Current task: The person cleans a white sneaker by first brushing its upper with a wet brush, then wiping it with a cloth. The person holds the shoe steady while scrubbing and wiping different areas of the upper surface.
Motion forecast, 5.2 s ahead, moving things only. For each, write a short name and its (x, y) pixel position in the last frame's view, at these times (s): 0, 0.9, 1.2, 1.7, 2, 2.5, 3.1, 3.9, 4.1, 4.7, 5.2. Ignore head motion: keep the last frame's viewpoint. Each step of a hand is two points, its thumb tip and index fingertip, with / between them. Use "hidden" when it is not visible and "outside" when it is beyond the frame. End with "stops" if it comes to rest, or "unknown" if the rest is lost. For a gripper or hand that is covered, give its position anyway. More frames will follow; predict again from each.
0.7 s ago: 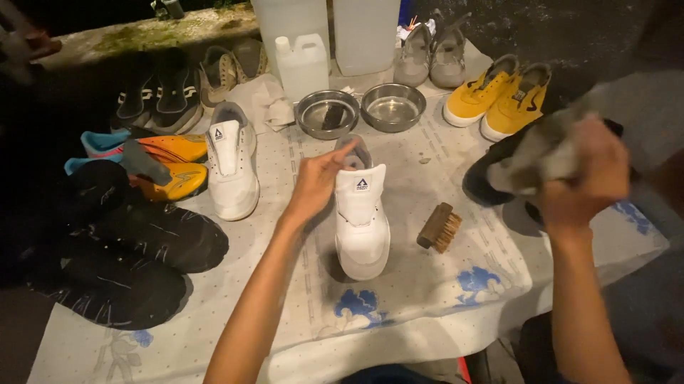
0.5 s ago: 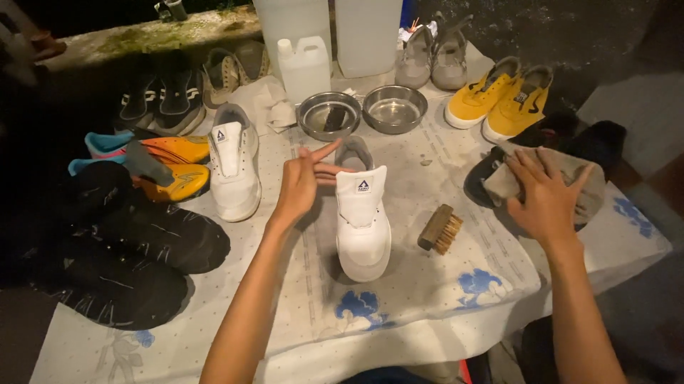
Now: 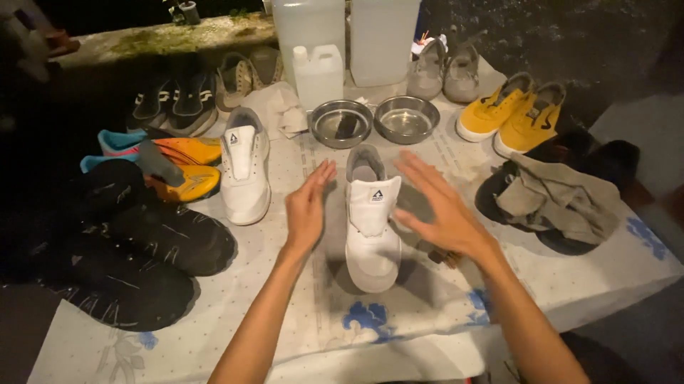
left hand: (320, 180)/(329, 160) (365, 224)/(351, 171) (368, 222)/(349, 175) (369, 223)/(361, 180) (366, 231)/(346, 163) (370, 227)/(345, 162) (368, 222)/(342, 162) (361, 210)/(338, 158) (353, 196)/(347, 161) (354, 196)/(349, 164) (352, 190)/(334, 168)
right hand: (392, 216)/(393, 164) (377, 197)/(399, 191) (378, 206)/(393, 189) (367, 207)/(384, 177) (382, 202)/(410, 207) (377, 216)/(378, 207) (371, 204)/(386, 205) (357, 198)/(369, 172) (355, 194)/(370, 173) (387, 184)/(376, 171) (388, 171)/(372, 167)

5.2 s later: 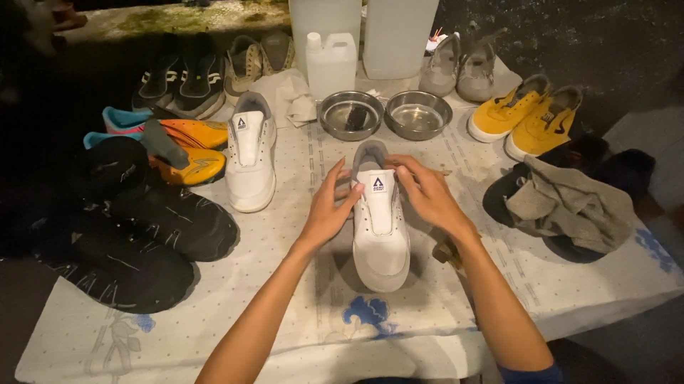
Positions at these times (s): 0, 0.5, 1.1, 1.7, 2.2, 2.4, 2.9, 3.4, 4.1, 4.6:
white sneaker: (379, 218) (379, 218) (356, 208) (363, 211) (367, 210) (367, 211) (370, 210) (362, 211) (358, 208) (356, 206)
left hand: (361, 184)/(343, 160) (341, 173)/(342, 155) (351, 248)/(324, 181) (354, 249)/(351, 192) (355, 251)/(364, 194) (354, 253)/(366, 194) (368, 253)/(372, 188) (369, 240)/(357, 181) (377, 237)/(344, 177) (378, 233)/(340, 169)
right hand: (399, 166)/(383, 162) (403, 194)/(400, 180) (389, 208)/(391, 206) (396, 183)/(398, 172) (410, 190)/(408, 184) (411, 194)/(409, 191) (410, 193)/(413, 197) (405, 197)/(398, 192) (380, 204)/(368, 204) (369, 191)/(363, 191)

